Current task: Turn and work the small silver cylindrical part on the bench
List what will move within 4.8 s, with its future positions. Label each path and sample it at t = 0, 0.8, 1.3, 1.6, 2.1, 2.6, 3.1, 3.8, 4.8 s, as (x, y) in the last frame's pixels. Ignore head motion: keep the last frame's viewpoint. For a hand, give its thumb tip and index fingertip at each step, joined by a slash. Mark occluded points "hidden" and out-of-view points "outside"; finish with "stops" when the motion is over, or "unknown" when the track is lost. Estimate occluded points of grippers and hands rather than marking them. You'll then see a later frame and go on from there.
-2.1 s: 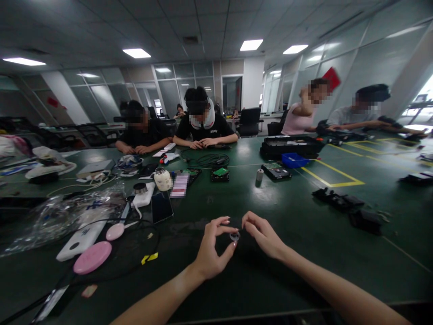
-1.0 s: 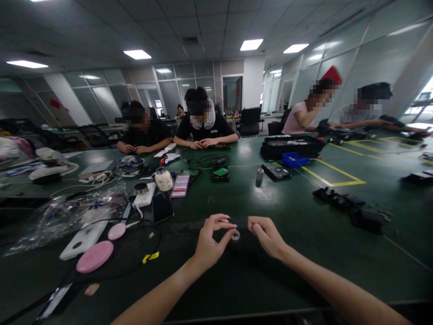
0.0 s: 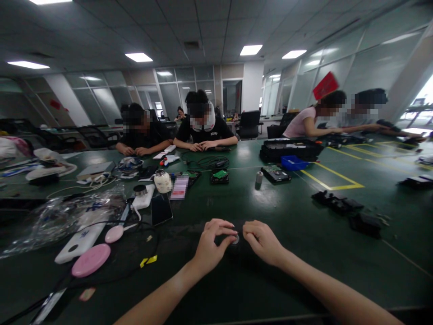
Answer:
left hand: (235, 236)/(235, 232) (239, 251)/(232, 223) (239, 251)/(232, 224) (240, 252)/(232, 224) (240, 253)/(233, 225) (239, 253)/(233, 226) (239, 252)/(233, 226) (237, 251)/(233, 226) (240, 253)/(233, 225)
right hand: (245, 232)/(251, 244) (246, 226)/(239, 228) (238, 230)/(238, 225) (249, 233)/(251, 229) (247, 233)/(247, 228) (237, 240)/(235, 235) (236, 239)/(230, 234) (235, 245)/(228, 234) (252, 240)/(249, 231)

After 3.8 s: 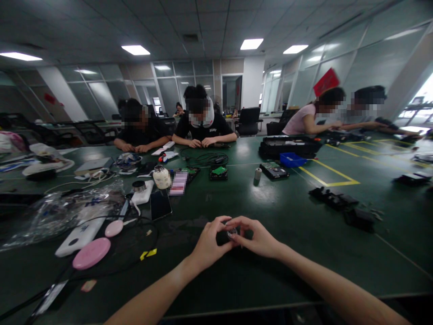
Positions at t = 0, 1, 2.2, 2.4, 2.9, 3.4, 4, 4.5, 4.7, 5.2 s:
right hand: (233, 238)/(227, 227) (250, 233)/(247, 225) (236, 222)/(237, 216) (234, 228)/(233, 217) (237, 227)/(235, 216) (238, 222)/(239, 215) (248, 231)/(246, 223) (237, 230)/(238, 223) (235, 232)/(234, 228) (235, 228)/(234, 222)

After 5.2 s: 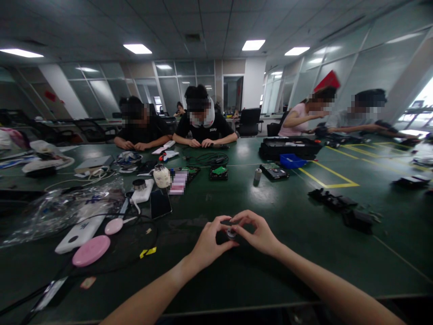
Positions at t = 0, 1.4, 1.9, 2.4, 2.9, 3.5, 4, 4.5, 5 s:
right hand: (235, 227)/(234, 221) (233, 235)/(231, 229) (233, 235)/(231, 228) (240, 219)/(240, 212) (244, 225)/(240, 214) (235, 231)/(235, 225) (234, 230)/(232, 224) (233, 234)/(230, 222) (236, 231)/(232, 222)

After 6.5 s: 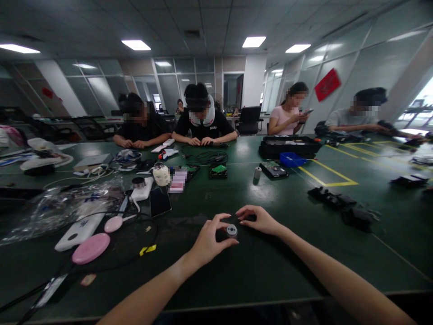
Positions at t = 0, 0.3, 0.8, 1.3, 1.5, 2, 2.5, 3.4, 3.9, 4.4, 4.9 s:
right hand: (241, 224)/(237, 214) (242, 224)/(237, 214) (240, 221)/(237, 217) (243, 221)/(236, 219) (243, 221)/(235, 219) (248, 218)/(238, 215) (248, 217)/(240, 214) (234, 231)/(231, 230) (235, 230)/(229, 228) (238, 221)/(234, 215) (239, 222)/(233, 215)

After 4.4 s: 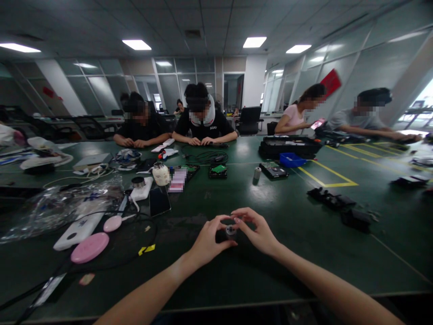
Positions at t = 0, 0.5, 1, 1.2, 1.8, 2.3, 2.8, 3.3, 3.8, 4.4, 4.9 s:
right hand: (237, 221)/(232, 215) (238, 222)/(232, 215) (239, 221)/(233, 214) (239, 221)/(234, 214) (238, 230)/(233, 215) stops

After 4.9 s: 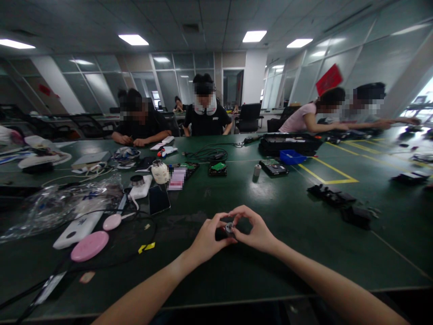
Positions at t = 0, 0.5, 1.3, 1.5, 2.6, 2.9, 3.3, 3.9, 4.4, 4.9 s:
right hand: (235, 230)/(231, 215) (235, 230)/(231, 215) (241, 221)/(236, 206) (244, 225)/(234, 209) (241, 222)/(235, 207) (236, 226)/(232, 209) (236, 228)/(232, 217) (236, 228)/(232, 223) stops

